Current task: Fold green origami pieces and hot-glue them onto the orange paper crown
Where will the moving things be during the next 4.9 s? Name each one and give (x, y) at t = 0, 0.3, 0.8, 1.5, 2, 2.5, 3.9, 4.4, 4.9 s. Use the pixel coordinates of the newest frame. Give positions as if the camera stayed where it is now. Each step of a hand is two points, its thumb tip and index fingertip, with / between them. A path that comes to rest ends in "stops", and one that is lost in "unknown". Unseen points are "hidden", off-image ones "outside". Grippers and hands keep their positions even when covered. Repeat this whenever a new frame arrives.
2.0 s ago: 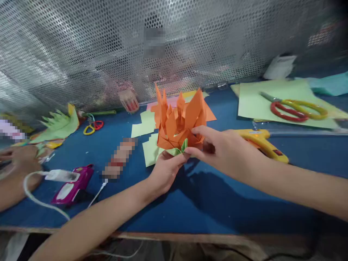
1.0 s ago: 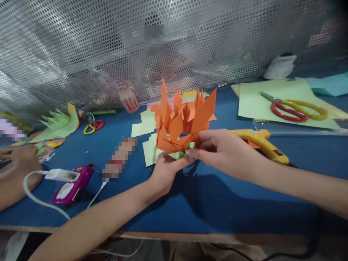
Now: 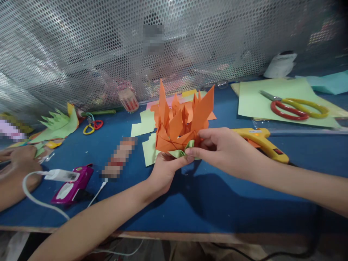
orange paper crown: (181, 125) (181, 125) (181, 126) (169, 119) (165, 119) (164, 123) (178, 129) stops
small green origami piece: (183, 151) (183, 151) (183, 151) (181, 150) (184, 150) (186, 146) (201, 182) stops
left hand: (196, 155)/(192, 149) (196, 156)/(191, 148) (196, 157)/(190, 149) (193, 155)/(186, 145) (188, 155)/(182, 150) (197, 158)/(189, 147) (209, 174)/(207, 172) (204, 172)/(204, 176) (203, 172)/(202, 181)
right hand: (187, 151)/(194, 154) (186, 151)/(202, 155) (185, 152)/(195, 154) (192, 143)/(202, 143) (201, 155)/(205, 158) (204, 149)/(206, 155) (211, 169)/(210, 173) (211, 172)/(209, 177) (211, 174)/(208, 178)

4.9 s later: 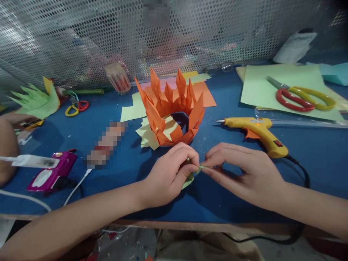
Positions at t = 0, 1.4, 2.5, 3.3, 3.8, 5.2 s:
small green origami piece: (194, 173) (197, 168) (197, 165) (201, 162) (200, 157) (203, 160)
left hand: (199, 165)/(197, 174) (201, 167)/(201, 171) (190, 152)/(186, 156) (202, 171)/(192, 155) (198, 163)/(189, 154) (214, 200)/(197, 187)
right hand: (207, 167)/(204, 171) (208, 164)/(203, 167) (216, 160)/(210, 164) (210, 162)/(202, 164) (207, 161)/(201, 150) (206, 157)/(207, 156)

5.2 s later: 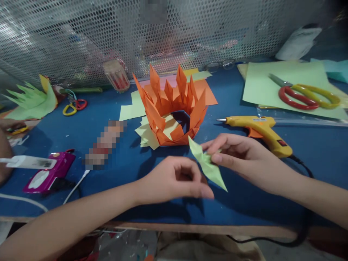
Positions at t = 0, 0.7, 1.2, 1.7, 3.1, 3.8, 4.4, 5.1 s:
small green origami piece: (206, 162) (204, 168) (201, 161) (208, 180) (203, 159) (197, 160) (201, 157) (201, 158)
yellow hot glue gun: (261, 125) (261, 125) (261, 125) (263, 120) hidden (294, 139) (283, 138) (280, 141)
left hand: (218, 205)/(199, 190) (206, 173)/(205, 154) (204, 165)/(198, 154) (219, 180)/(220, 182) (209, 168)/(195, 150) (199, 152)/(197, 153) (199, 157)/(194, 153) (201, 161)/(192, 155)
right hand: (208, 158)/(209, 157) (208, 165)/(205, 167) (242, 142)/(272, 143) (253, 134)/(266, 128) unknown

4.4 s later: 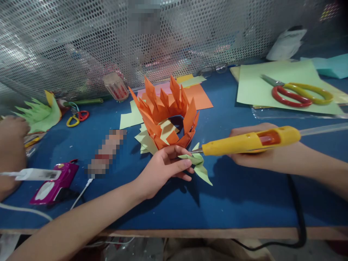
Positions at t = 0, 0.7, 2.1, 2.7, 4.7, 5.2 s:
yellow hot glue gun: (262, 141) (260, 144) (260, 146) (265, 143) (277, 137) (278, 136)
left hand: (195, 161)/(191, 158) (196, 164)/(188, 159) (196, 165)/(187, 159) (193, 161)/(184, 157) stops
right hand: (227, 156)/(238, 155) (228, 156)/(238, 157) (231, 158)/(239, 158) (234, 155)/(242, 155) (247, 153)/(256, 150) (245, 151)/(256, 147)

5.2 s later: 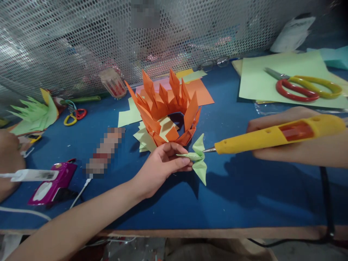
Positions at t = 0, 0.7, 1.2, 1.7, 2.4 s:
yellow hot glue gun: (290, 133) (292, 136) (292, 141) (294, 141) (295, 138)
right hand: (249, 149)/(260, 144) (248, 153)/(261, 151) (248, 155)/(261, 155) (246, 154)/(262, 155) (247, 152)/(261, 153)

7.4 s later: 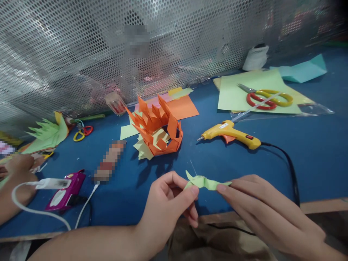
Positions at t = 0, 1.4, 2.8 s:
small green origami piece: (201, 183) (186, 151) (168, 152)
left hand: (202, 184)/(187, 193) (150, 166)/(152, 150) (156, 144)/(162, 144)
right hand: (236, 200)/(216, 188) (194, 148)/(196, 150) (180, 150)/(180, 152)

